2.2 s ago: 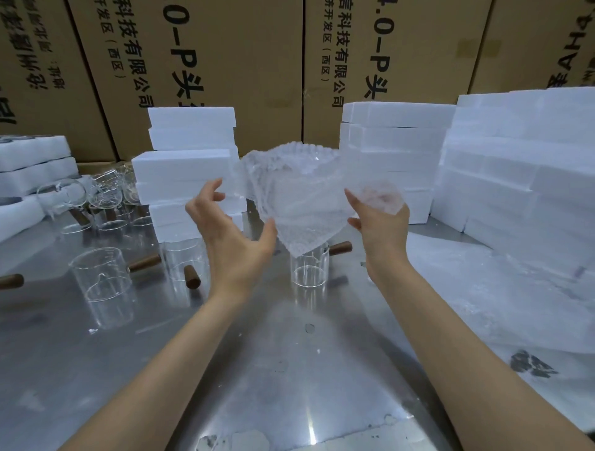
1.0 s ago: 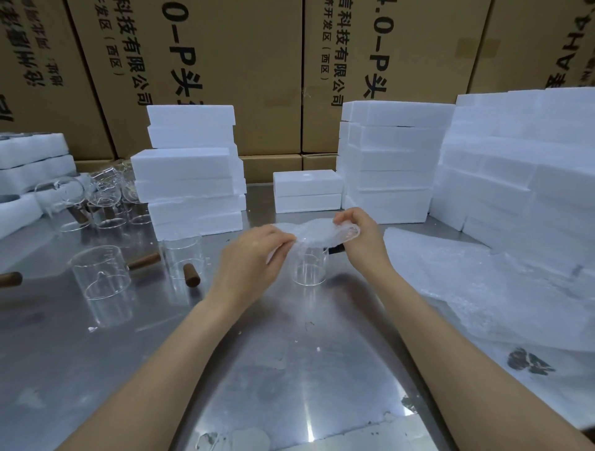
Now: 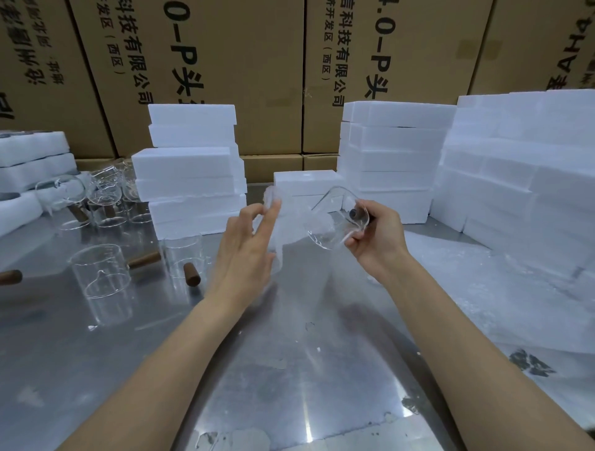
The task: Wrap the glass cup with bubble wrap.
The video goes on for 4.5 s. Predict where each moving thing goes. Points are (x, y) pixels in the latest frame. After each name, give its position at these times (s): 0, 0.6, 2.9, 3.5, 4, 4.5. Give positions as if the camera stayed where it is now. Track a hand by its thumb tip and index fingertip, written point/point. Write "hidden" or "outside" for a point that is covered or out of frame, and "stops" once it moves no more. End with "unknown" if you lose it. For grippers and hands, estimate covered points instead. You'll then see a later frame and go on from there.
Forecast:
clear bubble wrap bag: (277, 232) (292, 253) (348, 254) (352, 256) (302, 226) (290, 194)
glass cup with wooden handle: (333, 218) (301, 226) (309, 244) (312, 245) (281, 241) (270, 243)
left hand: (269, 256)/(275, 203) (288, 269)/(294, 248) (329, 272)/(307, 220) (322, 269)/(312, 223) (299, 247)/(274, 227) (284, 230)/(280, 231)
right hand: (352, 205)/(358, 213) (326, 206)/(330, 219) unknown

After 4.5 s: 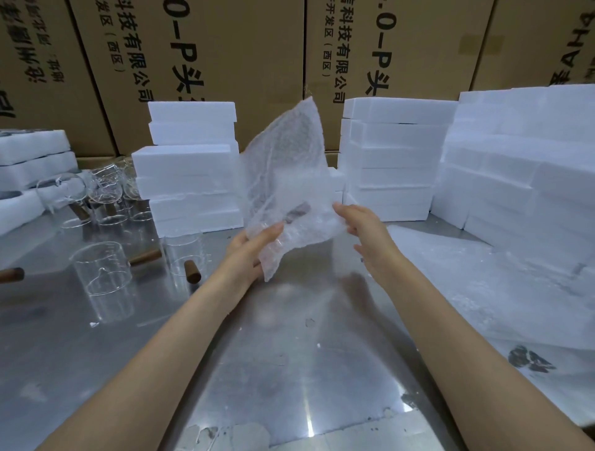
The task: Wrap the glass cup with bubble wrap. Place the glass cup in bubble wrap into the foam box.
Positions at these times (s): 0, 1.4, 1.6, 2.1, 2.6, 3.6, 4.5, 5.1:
clear bubble wrap bag: (290, 191) (294, 234) (294, 240) (289, 245) (291, 258) (294, 263) (295, 269) (295, 269)
glass cup with wooden handle: (270, 240) (300, 264) (301, 266) (297, 265) (293, 265) (294, 266) (296, 271) (296, 271)
left hand: (284, 227)/(280, 228) (320, 264)/(316, 236) (314, 256)/(311, 236) (299, 248)/(302, 233) (277, 238)/(271, 224) (308, 264)/(299, 267) (160, 153)/(164, 144) (145, 144)/(154, 166)
right hand: (332, 205)/(342, 206) (314, 241)/(309, 245) (312, 225)/(313, 242) (299, 237)/(283, 225) (310, 248)/(288, 252) (302, 261)/(289, 260) (291, 204)/(273, 199) (228, 166)/(225, 165)

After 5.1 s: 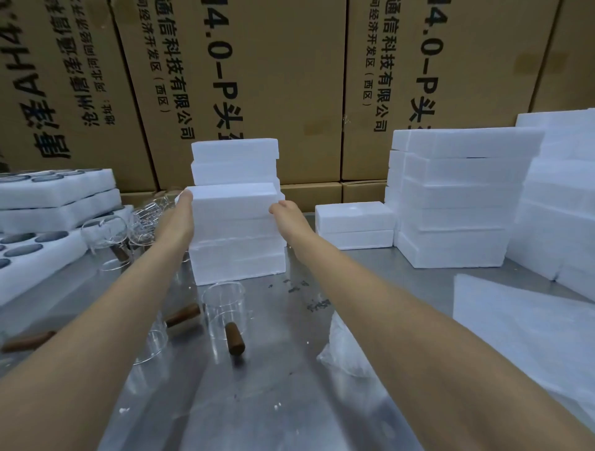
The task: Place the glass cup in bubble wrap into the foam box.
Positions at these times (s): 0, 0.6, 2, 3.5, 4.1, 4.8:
clear bubble wrap bag: (344, 349) (344, 349) (344, 349) (351, 296) (342, 305) hidden
glass cup with wooden handle: (348, 346) (348, 346) (348, 346) (346, 294) (343, 305) hidden
white foam box lid: (234, 201) (345, 230) (321, 231) (332, 234) (332, 235) (384, 278)
white foam box base: (236, 230) (350, 268) (379, 336) stops
left hand: (188, 188)/(195, 209) (287, 212)/(295, 234) (288, 255)/(301, 251) (299, 258)/(304, 251) (296, 258)/(310, 255) (369, 306)/(330, 252)
right hand: (273, 210)/(269, 207) (401, 240)/(394, 240) (405, 277)/(426, 328) (382, 261)/(391, 281) (341, 286)/(318, 274) (443, 230)/(418, 232)

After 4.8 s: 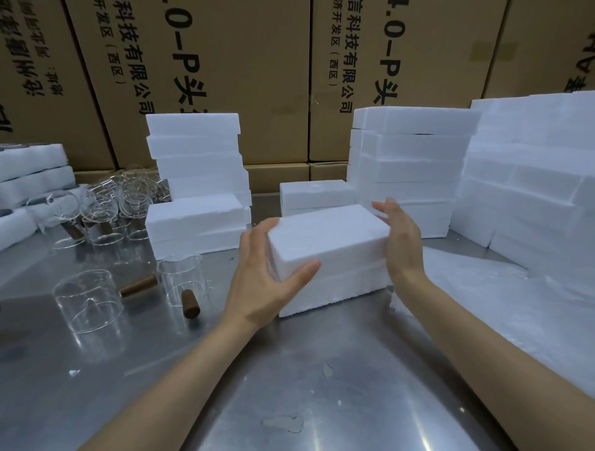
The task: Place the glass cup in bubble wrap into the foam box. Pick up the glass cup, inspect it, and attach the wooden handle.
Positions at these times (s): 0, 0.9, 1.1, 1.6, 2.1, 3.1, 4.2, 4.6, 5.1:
white foam box lid: (329, 240) (318, 243) (318, 245) (319, 247) (324, 248) (304, 156) (317, 158) stops
white foam box base: (335, 286) (335, 286) (335, 286) (329, 288) (331, 287) (304, 182) (315, 180) stops
glass cup with wooden handle: (182, 281) (182, 281) (182, 281) (182, 281) (182, 281) (182, 281) (182, 281) (182, 281) (210, 276)
left hand: (314, 265)/(282, 219) (304, 263)/(274, 228) (305, 265)/(275, 224) (306, 270)/(278, 232) (287, 227)/(289, 248) (286, 149)/(280, 169) (293, 141)/(304, 164) (287, 168)/(277, 186) (237, 261)/(208, 230)
right hand: (388, 198)/(367, 202) (367, 220)/(358, 212) (367, 224)/(361, 222) (367, 227)/(364, 224) (365, 225)/(365, 225) (326, 193)/(307, 146) (327, 188)/(320, 145) (317, 204)/(318, 159) (327, 283)/(327, 249)

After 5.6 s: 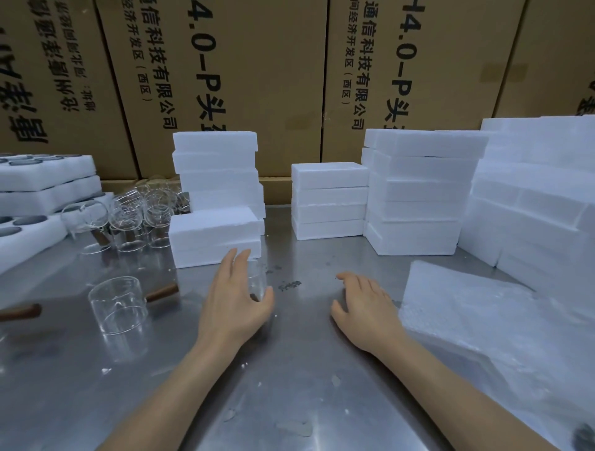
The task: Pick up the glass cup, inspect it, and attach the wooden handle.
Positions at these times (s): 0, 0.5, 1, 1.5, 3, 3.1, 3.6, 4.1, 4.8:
glass cup with wooden handle: (253, 282) (258, 273) (290, 268) (295, 276) (305, 281) (303, 282) (291, 289) (309, 276) (296, 276)
left hand: (269, 284)/(246, 246) (278, 272)/(248, 250) (312, 290)/(273, 240) (322, 291)/(287, 241) (311, 310)/(304, 262) (320, 310)/(302, 265) (311, 271)/(294, 266) (324, 293)/(315, 265) (329, 282)/(302, 258)
right hand: (335, 294)/(337, 269) (331, 288)/(331, 272) (314, 274)/(305, 291) (319, 277)/(317, 274) (333, 275)/(321, 278) (331, 276)/(320, 278) (321, 280)/(313, 282) (336, 264)/(332, 280) (322, 273)/(322, 294)

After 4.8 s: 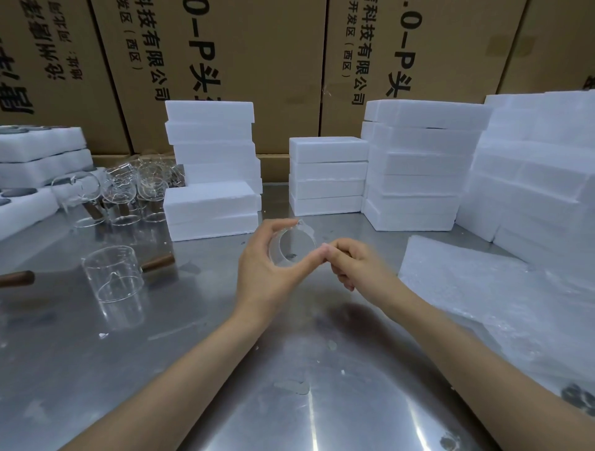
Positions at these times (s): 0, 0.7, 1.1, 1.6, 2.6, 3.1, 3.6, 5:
glass cup with wooden handle: (294, 245) (311, 248) (311, 239) (292, 255) (303, 256) (286, 246) (307, 242) (317, 245)
left hand: (328, 248)/(300, 225) (295, 243)/(303, 227) (319, 263)/(305, 216) (296, 222)/(285, 232) (329, 261)/(308, 226) (315, 252)/(283, 216) (319, 269)/(299, 213) (318, 261)/(310, 214)
right hand: (320, 242)/(320, 262) (334, 243)/(328, 264) (331, 241)/(326, 264) (316, 249)/(318, 266) (327, 255)/(345, 274) (319, 240)/(314, 247) (335, 236)/(329, 244) (305, 251)/(327, 225)

